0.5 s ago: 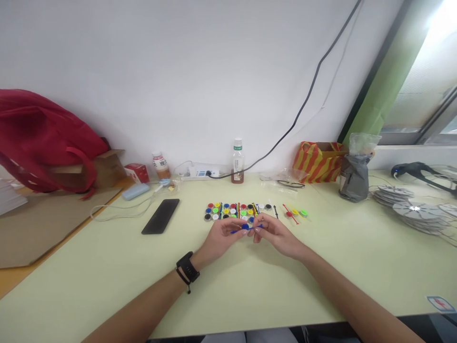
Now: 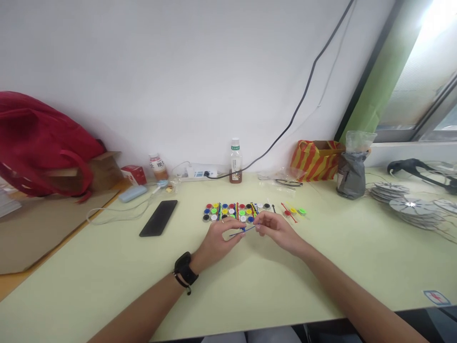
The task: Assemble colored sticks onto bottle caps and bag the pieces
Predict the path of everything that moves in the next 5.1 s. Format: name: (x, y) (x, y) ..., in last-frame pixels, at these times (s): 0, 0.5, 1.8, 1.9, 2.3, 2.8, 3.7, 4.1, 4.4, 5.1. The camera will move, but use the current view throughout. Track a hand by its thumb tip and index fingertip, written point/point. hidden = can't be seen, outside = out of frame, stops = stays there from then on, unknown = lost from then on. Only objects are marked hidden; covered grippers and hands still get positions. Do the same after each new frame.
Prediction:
black plastic stick: (273, 209) (273, 209) (273, 209) (273, 209) (273, 209) (273, 209) (273, 209) (273, 209) (280, 227) (272, 204)
left hand: (244, 234)/(249, 227) (245, 237)/(249, 232) (245, 231)/(243, 225) (245, 232)/(243, 225) (244, 230)/(242, 224) (248, 239)/(245, 234) (243, 233)/(241, 235) (244, 235)/(242, 238) (244, 235)/(242, 237) (246, 246)/(246, 249)
right hand: (254, 226)/(256, 227) (254, 226)/(256, 227) (254, 224)/(263, 236) (252, 227)/(260, 235) (251, 231)/(255, 236) (248, 232)/(249, 235) (288, 212)/(284, 212) (279, 216)/(276, 217) (280, 216)/(277, 220) (277, 206)/(274, 207)

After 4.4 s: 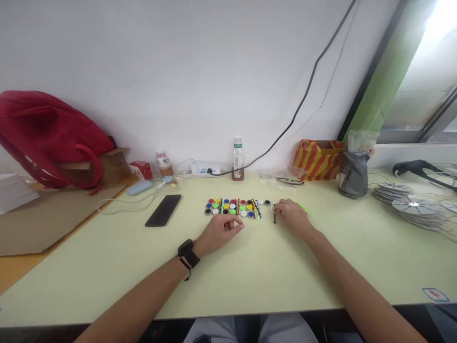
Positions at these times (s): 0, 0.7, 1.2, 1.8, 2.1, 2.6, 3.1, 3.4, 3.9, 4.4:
black bottle cap: (267, 202) (267, 202) (267, 202) (266, 202) (262, 214) (242, 222) (242, 218) (242, 218) (243, 222) (244, 224)
black plastic stick: (275, 214) (268, 193) (264, 191) (263, 194) (254, 196) (241, 196) (249, 198) (236, 192) (237, 203) (241, 204)
left hand: (243, 226)/(241, 229) (245, 236)/(245, 239) (244, 231)/(240, 237) (244, 228)/(241, 235) (244, 228)/(243, 226) (246, 228)/(247, 222) (245, 233)/(245, 214) (244, 228)/(245, 216) (244, 226)/(246, 220) (245, 227)/(246, 223)
right hand: (279, 211)/(276, 215) (275, 200)/(273, 201) (272, 205)/(269, 203) (271, 207)/(267, 204) (266, 211)/(265, 215) (251, 224)/(241, 220) (255, 210)/(253, 204) (252, 212)/(257, 213) (249, 219)/(251, 219) (251, 218)/(250, 219)

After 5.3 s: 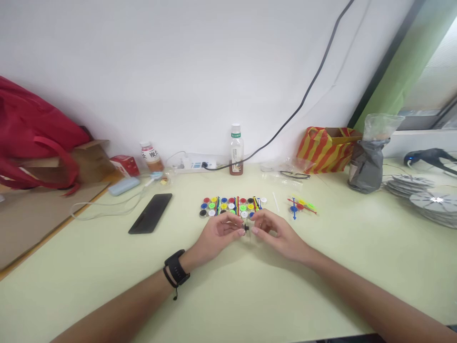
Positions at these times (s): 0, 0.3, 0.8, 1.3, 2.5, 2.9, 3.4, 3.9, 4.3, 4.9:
black bottle cap: (246, 228) (249, 232) (290, 205) hidden hidden hidden hidden (293, 206) stops
black plastic stick: (246, 227) (252, 233) (288, 207) hidden hidden hidden hidden (292, 203) stops
white bottle cap: (264, 199) (264, 199) (264, 199) (264, 199) (264, 199) (264, 199) (273, 211) (251, 247) (245, 235) (245, 231)
white plastic stick: (276, 201) (276, 201) (276, 201) (275, 203) (273, 200) (272, 201) (277, 209) (259, 240) (256, 222) (254, 230)
left hand: (245, 232)/(242, 226) (249, 240)/(246, 230) (249, 238)/(249, 235) (250, 239)/(249, 240) (250, 241)/(249, 242) (250, 242)/(250, 243) (250, 242)/(250, 244) (255, 252)/(257, 243) (251, 240)/(251, 235) (250, 241)/(252, 229)
right hand: (254, 229)/(254, 229) (251, 233)/(252, 234) (289, 206)/(283, 198) (282, 206)/(279, 210) (280, 203)/(271, 203) (281, 205)/(271, 205) (287, 209)/(284, 212) (270, 237)/(267, 241) (261, 225)/(260, 235) (256, 231)/(255, 231)

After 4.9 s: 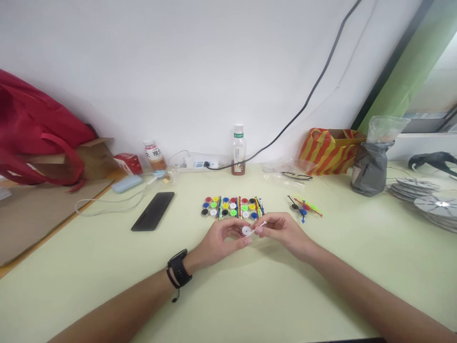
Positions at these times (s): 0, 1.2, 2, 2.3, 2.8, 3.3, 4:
black plastic stick: (293, 204) (293, 204) (293, 204) (293, 204) (292, 201) (292, 199) (282, 202)
white bottle cap: (246, 231) (249, 234) (249, 229) (251, 233) (281, 210) (280, 209) (277, 208)
white plastic stick: (256, 230) (252, 239) (250, 233) (253, 236) (279, 208) (282, 208) (277, 207)
right hand: (257, 231)/(257, 231) (260, 222)/(257, 205) (254, 230)/(256, 236) (253, 231)/(253, 233) (283, 206)/(283, 213) (290, 205)/(295, 200) (280, 210)/(277, 196)

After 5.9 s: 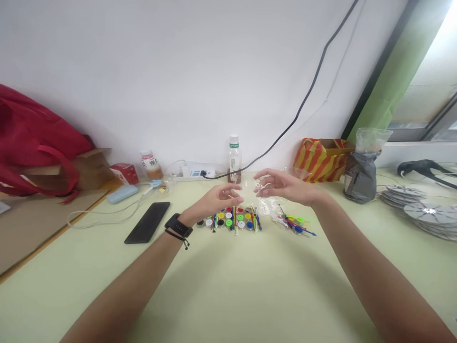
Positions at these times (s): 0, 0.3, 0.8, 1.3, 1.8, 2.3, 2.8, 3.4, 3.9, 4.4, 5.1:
clear plastic bag: (263, 197) (245, 200) (239, 200) (240, 201) (237, 211) (242, 192) (245, 194) (245, 201) (244, 200) (249, 202) (232, 204)
left hand: (242, 201)/(243, 190) (234, 201)/(231, 201) (226, 187)/(224, 188) (233, 193)/(232, 193) (233, 196)/(233, 198) (233, 199)/(233, 204) (234, 200)/(232, 203) (240, 199)/(251, 191) (244, 194)/(246, 171) (247, 215)/(254, 183) (237, 217)/(237, 191)
right hand: (264, 196)/(255, 182) (262, 203)/(254, 193) (259, 208)/(260, 205) (254, 194)/(251, 187) (254, 213)/(246, 209) (260, 199)/(260, 199) (257, 184)/(259, 186) (266, 219)/(243, 199) (267, 195)/(241, 195) (252, 177)/(238, 204) (276, 209)/(278, 209)

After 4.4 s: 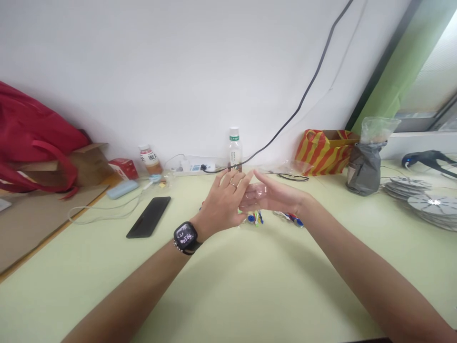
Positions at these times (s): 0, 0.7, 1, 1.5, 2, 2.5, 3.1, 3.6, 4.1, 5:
black bottle cap: (286, 210) (287, 210) (288, 207) (273, 162) (244, 196) (236, 204) (234, 204) (237, 203) (237, 203) (241, 197)
black plastic stick: (286, 207) (286, 207) (288, 207) (274, 161) (247, 192) (236, 203) (233, 203) (239, 201) (239, 201) (243, 194)
white bottle cap: (276, 210) (276, 210) (276, 210) (276, 210) (276, 210) (278, 211) (275, 173) (243, 192) (235, 204) (242, 197)
white plastic stick: (278, 211) (278, 211) (278, 211) (278, 211) (278, 211) (278, 211) (274, 174) (246, 188) (238, 199) (244, 192)
clear plastic bag: (250, 195) (232, 197) (232, 199) (232, 201) (236, 203) (234, 205) (231, 204) (236, 203) (237, 201) (251, 191)
left hand: (248, 208)/(255, 175) (238, 211)/(238, 184) (233, 208)/(237, 187) (233, 206)/(242, 194) (239, 210)/(248, 200) (238, 210)/(247, 204) (238, 202)/(246, 198) (244, 201)/(253, 199) (240, 194)/(253, 194) (249, 201)/(248, 198)
right hand: (253, 169)/(239, 197) (277, 202)/(279, 202) (288, 197)/(289, 197) (288, 161)/(287, 160) (257, 179)/(257, 184) (272, 202)/(274, 202) (279, 165)/(280, 164) (249, 179)/(252, 180) (257, 189)/(254, 183) (291, 211)/(288, 207)

